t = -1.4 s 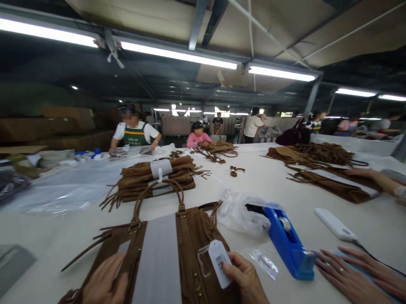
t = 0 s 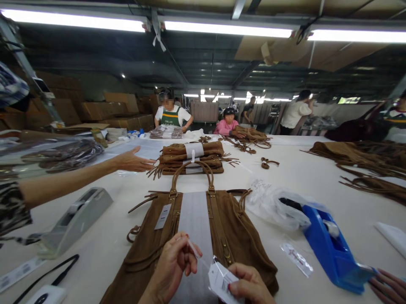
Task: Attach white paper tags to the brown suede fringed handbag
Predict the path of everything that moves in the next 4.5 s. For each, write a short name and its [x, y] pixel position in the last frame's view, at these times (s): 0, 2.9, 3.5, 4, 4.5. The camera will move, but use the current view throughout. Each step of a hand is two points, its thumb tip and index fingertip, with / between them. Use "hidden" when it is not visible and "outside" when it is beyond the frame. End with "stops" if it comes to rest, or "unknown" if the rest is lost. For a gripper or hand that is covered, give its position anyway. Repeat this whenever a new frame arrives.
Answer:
brown suede fringed handbag: [193, 245] [193, 245] [193, 245] [193, 245] [192, 213]
white paper tag with string: [225, 284] [215, 288] hidden hidden hidden
left hand: [188, 235]/[186, 246] [175, 244]/[170, 248] [182, 253]/[179, 257] [173, 217]/[174, 220] [168, 197]/[168, 196]

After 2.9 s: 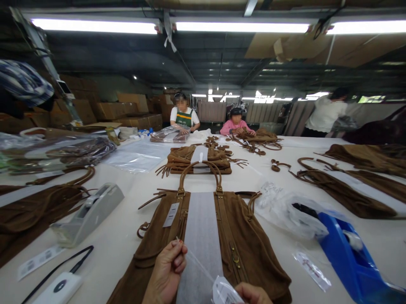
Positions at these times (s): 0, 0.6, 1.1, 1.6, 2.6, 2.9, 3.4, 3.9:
brown suede fringed handbag: [202, 249] [202, 249] [202, 249] [200, 213] [202, 206] stops
white paper tag with string: [225, 293] hidden hidden hidden [199, 202] [198, 201] hidden hidden
left hand: [185, 243]/[179, 247] [192, 253]/[189, 257] [182, 216]/[183, 219] [176, 195]/[177, 195] [174, 192]/[180, 189] [175, 192]/[179, 191] [174, 194]/[177, 192] [169, 191]/[171, 191]

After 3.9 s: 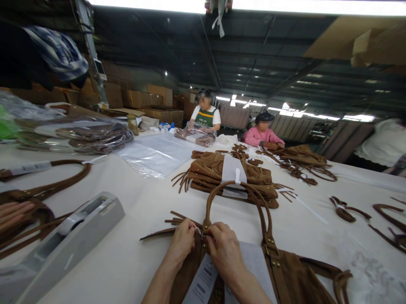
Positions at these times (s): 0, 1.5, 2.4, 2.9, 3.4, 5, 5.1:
brown suede fringed handbag: [247, 277] [244, 289] stops
white paper tag with string: hidden hidden [215, 247] [230, 245] [210, 261] hidden [207, 258]
left hand: [192, 227]/[196, 231] [198, 226]/[199, 229] [194, 226]/[195, 228] [199, 232]/[198, 233] [196, 252]/[190, 253] unknown
right hand: [212, 235]/[206, 236] [206, 228]/[201, 232] [221, 255]/[218, 242] [223, 236]/[225, 238] [208, 260]/[200, 261] unknown

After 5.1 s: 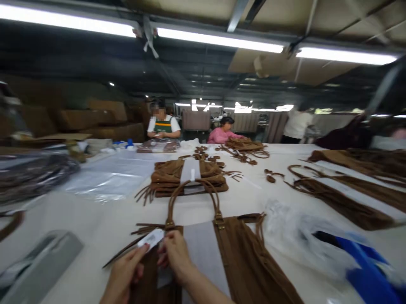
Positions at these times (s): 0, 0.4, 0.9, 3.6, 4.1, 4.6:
brown suede fringed handbag: [203, 266] [203, 266] [203, 266] [199, 287] [196, 261] [197, 253]
white paper tag with string: [151, 240] [123, 255] [134, 254] [140, 274] stops
long grey paper tag: [164, 275] [165, 263] [164, 263] [171, 263] stops
left hand: [148, 241]/[150, 247] [119, 276]/[119, 267] [126, 282]/[129, 267] outside [259, 262]/[255, 256] [265, 264]/[263, 252]
right hand: [169, 235]/[166, 236] [176, 255]/[172, 253] [162, 266]/[167, 255] outside/[280, 284] [296, 287]/[282, 275] [262, 262]/[252, 238]

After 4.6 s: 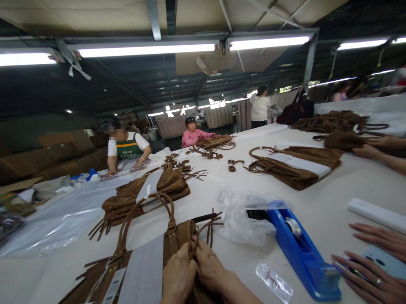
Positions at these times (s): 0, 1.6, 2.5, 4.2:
brown suede fringed handbag: [146, 272] [139, 283] [144, 286] [144, 299]
left hand: [188, 265]/[193, 251] [172, 276]/[175, 255] [184, 278]/[187, 261] unknown

